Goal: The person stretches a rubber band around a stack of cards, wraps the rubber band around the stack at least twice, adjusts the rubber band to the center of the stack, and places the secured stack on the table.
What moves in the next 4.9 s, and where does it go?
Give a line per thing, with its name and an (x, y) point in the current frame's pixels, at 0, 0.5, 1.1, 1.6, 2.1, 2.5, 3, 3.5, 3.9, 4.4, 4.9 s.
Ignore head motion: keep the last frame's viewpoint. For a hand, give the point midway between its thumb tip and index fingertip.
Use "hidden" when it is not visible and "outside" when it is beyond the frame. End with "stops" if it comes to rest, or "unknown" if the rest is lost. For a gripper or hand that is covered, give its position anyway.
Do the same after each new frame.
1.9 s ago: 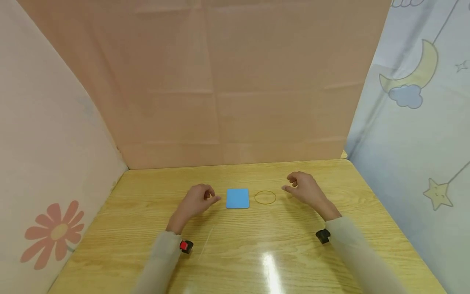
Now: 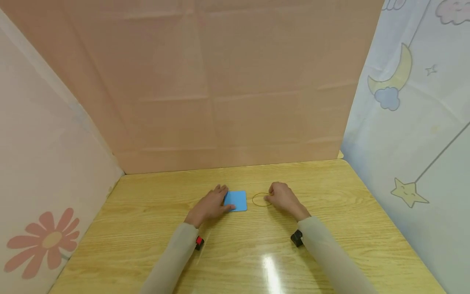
yellow rubber band: (262, 199) (263, 199) (262, 200) (262, 200) (262, 201) (262, 200) (261, 200) (259, 200) (257, 195) stops
right hand: (272, 199) (272, 198) (278, 198) (278, 200) (278, 200) (276, 200) (270, 197) (267, 195) (263, 190) (260, 188) (259, 188)

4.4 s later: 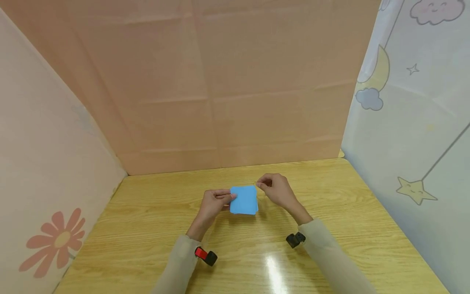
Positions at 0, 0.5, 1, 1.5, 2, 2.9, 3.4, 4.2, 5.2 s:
stack of blue cards: (244, 200) (243, 199) (242, 197) (239, 194) (236, 191) (228, 184) (226, 184) (232, 186) (228, 181)
yellow rubber band: (256, 191) (254, 191) (251, 192) (248, 192) (245, 189) (239, 186) (236, 186) (240, 189) (237, 183)
left hand: (238, 196) (237, 195) (236, 194) (233, 193) (231, 191) (221, 184) (219, 184) (225, 186) (221, 182)
right hand: (261, 186) (259, 186) (255, 189) (253, 192) (251, 194) (247, 210) (246, 219) (242, 219) (247, 195)

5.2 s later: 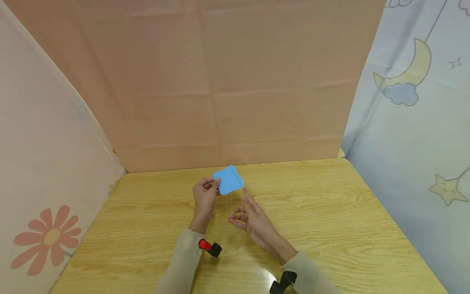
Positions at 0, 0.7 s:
stack of blue cards: (229, 180) (240, 189)
yellow rubber band: (239, 181) (249, 188)
left hand: (222, 181) (234, 188)

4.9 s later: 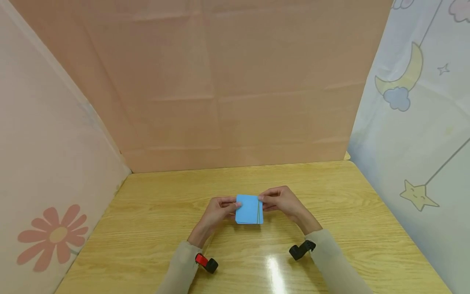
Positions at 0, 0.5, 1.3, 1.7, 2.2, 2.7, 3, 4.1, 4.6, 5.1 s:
stack of blue cards: (250, 209) (249, 210) (249, 215) (248, 218) stops
yellow rubber band: (258, 211) (258, 211) (257, 217) (257, 220) (258, 224) (256, 223) (257, 224) (257, 224) (254, 223) (253, 222)
left hand: (244, 205) (243, 209) (243, 215) (242, 218) stops
right hand: (262, 200) (262, 201) (262, 208) (260, 211) (257, 215) (262, 215) (261, 216) (255, 214) (258, 215) (254, 214)

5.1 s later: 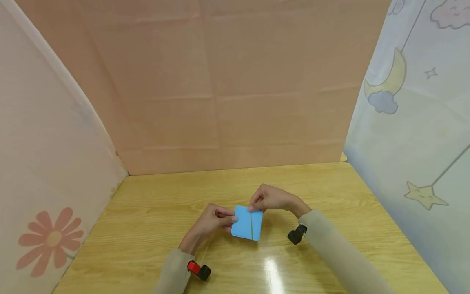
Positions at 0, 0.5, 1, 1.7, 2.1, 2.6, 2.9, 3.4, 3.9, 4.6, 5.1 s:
stack of blue cards: (247, 223) (247, 222) (245, 214) (247, 212) (250, 209) (254, 199) stops
yellow rubber band: (251, 224) (252, 223) (250, 215) (251, 212) (254, 208) (259, 199) stops
left hand: (242, 221) (241, 219) (238, 214) (239, 213) (243, 210) (261, 208) (269, 210) (272, 213) (270, 215) (261, 213) (270, 214)
right hand: (252, 215) (250, 212) (256, 205) (260, 208) (264, 204) (270, 195) stops

